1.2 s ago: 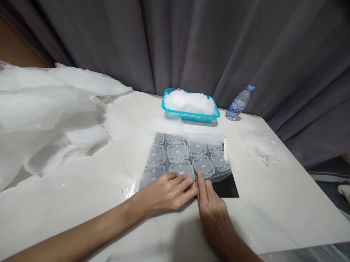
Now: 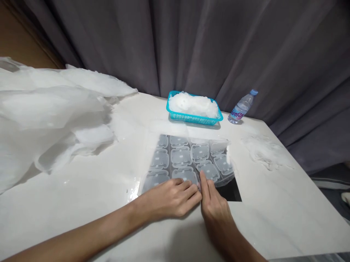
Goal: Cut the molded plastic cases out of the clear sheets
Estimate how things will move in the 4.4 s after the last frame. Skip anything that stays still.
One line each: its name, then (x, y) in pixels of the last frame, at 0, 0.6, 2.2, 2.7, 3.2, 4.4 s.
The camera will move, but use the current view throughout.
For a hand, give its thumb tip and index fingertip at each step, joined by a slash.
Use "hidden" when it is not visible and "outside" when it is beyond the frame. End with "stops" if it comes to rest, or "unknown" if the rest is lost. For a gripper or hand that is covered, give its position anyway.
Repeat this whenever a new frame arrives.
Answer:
clear molded plastic sheet piece: (170, 162) (170, 162) (172, 171) (173, 170) hidden (169, 169)
pink thread snips: (200, 183) (199, 182) (198, 180) (198, 177) stops
left hand: (194, 193)/(192, 196) (193, 194)/(191, 198) (182, 153)/(180, 152) (186, 153)/(181, 152) unknown
right hand: (206, 189)/(204, 170) (206, 185)/(201, 166) (202, 176)/(201, 164) (207, 178)/(200, 164) (202, 179)/(197, 161) (197, 181)/(196, 170)

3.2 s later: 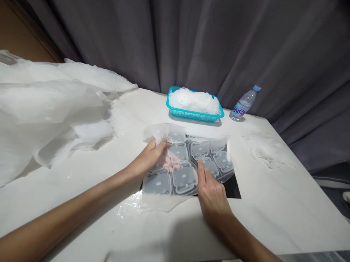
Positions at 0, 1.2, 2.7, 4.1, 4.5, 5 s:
pink thread snips: (197, 173) (195, 172) (194, 166) (197, 163) (193, 160) (200, 165)
right hand: (201, 176)/(196, 157) (196, 177)/(195, 166) (202, 174)/(192, 151) (209, 176)/(198, 154) (206, 174)/(194, 153) (201, 170)/(196, 154)

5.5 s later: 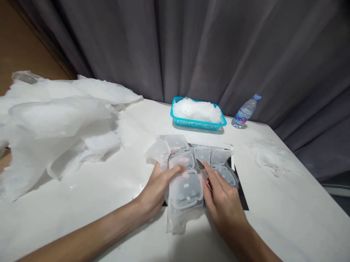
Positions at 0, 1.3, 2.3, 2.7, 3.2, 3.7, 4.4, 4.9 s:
pink thread snips: (204, 173) (198, 170) (195, 163) (193, 166) (195, 166) (195, 167) (198, 168) (195, 166)
left hand: (187, 164)/(179, 150) (185, 166)/(175, 151) (183, 160)/(177, 151) (180, 159)/(172, 150) (183, 160)/(178, 154) (185, 165)/(181, 160) (184, 166)/(179, 156) (180, 169)/(172, 158)
right hand: (205, 178)/(202, 162) (207, 181)/(198, 161) (206, 183)/(194, 155) (206, 184)/(192, 157) (209, 183)/(194, 157) stops

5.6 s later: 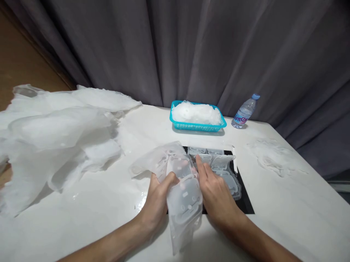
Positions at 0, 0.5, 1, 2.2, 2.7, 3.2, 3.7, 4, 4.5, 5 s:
clear molded plastic sheet: (219, 170) (218, 170) (219, 171) (208, 178) (208, 178) (208, 178) (211, 177) (209, 166) (194, 170) (187, 188)
clear molded plastic sheet piece: (176, 182) (175, 184) (176, 182) hidden hidden (110, 142) (109, 159) stops
pink thread snips: (195, 164) (192, 163) (190, 162) (236, 142) (232, 142) (235, 141) (238, 142) (243, 147) stops
left hand: (180, 176)/(174, 168) (180, 165)/(177, 165) (182, 165)/(179, 165) unknown
right hand: (208, 179)/(195, 157) (204, 180)/(189, 158) (201, 177)/(188, 157) (236, 143)/(234, 142) (233, 143)/(230, 139) (237, 143)/(235, 139) (233, 147)/(230, 146) (221, 159)/(211, 145) (209, 187)/(204, 169) outside/(191, 243)

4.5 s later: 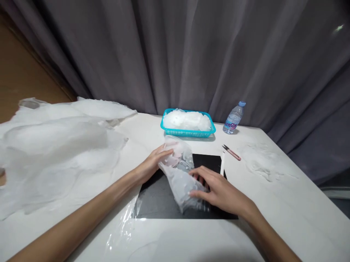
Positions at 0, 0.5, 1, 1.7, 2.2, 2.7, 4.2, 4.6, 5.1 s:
clear molded plastic sheet: (182, 177) (174, 195) (175, 194) (178, 193) (178, 194) (179, 194) (177, 192) (177, 195) (177, 195)
white craft knife: (223, 164) (223, 164) (222, 166) (220, 161) (210, 179) (211, 177) (214, 156) (213, 177) (207, 175)
clear molded plastic case: hidden hidden hidden hidden hidden hidden (195, 149) (182, 161) (182, 165)
left hand: (176, 150)/(177, 145) (171, 161)/(165, 141) (186, 181)/(188, 163) (192, 183)/(195, 165) (193, 183)/(195, 164) (194, 185)/(196, 165) (193, 183)/(187, 149) (185, 151)/(183, 164) (190, 164)/(186, 160)
right hand: (190, 193)/(187, 175) outside/(166, 250) (220, 164)/(224, 166) (212, 160)/(209, 161) (195, 178)/(194, 178) (194, 175)/(192, 177) (205, 148)/(201, 150) (195, 170)/(187, 165) (195, 167)/(194, 168)

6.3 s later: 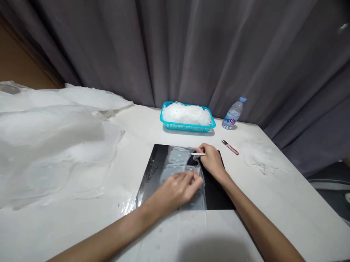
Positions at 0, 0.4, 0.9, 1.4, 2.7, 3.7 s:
white craft knife: (199, 154) (213, 162) (224, 168) (224, 164) stops
clear molded plastic case: (192, 173) (186, 167) (191, 169) (193, 166) (194, 166) (196, 168)
left hand: (193, 176)/(194, 181) (188, 157)/(184, 161) (189, 158)/(189, 163) (175, 144)/(193, 158) (185, 154)/(195, 154) (176, 144)/(199, 156)
right hand: (194, 149)/(194, 155) (205, 150)/(202, 150) (202, 163)/(201, 164) (204, 159)/(203, 161) (204, 157)/(203, 158) (203, 156)/(201, 159)

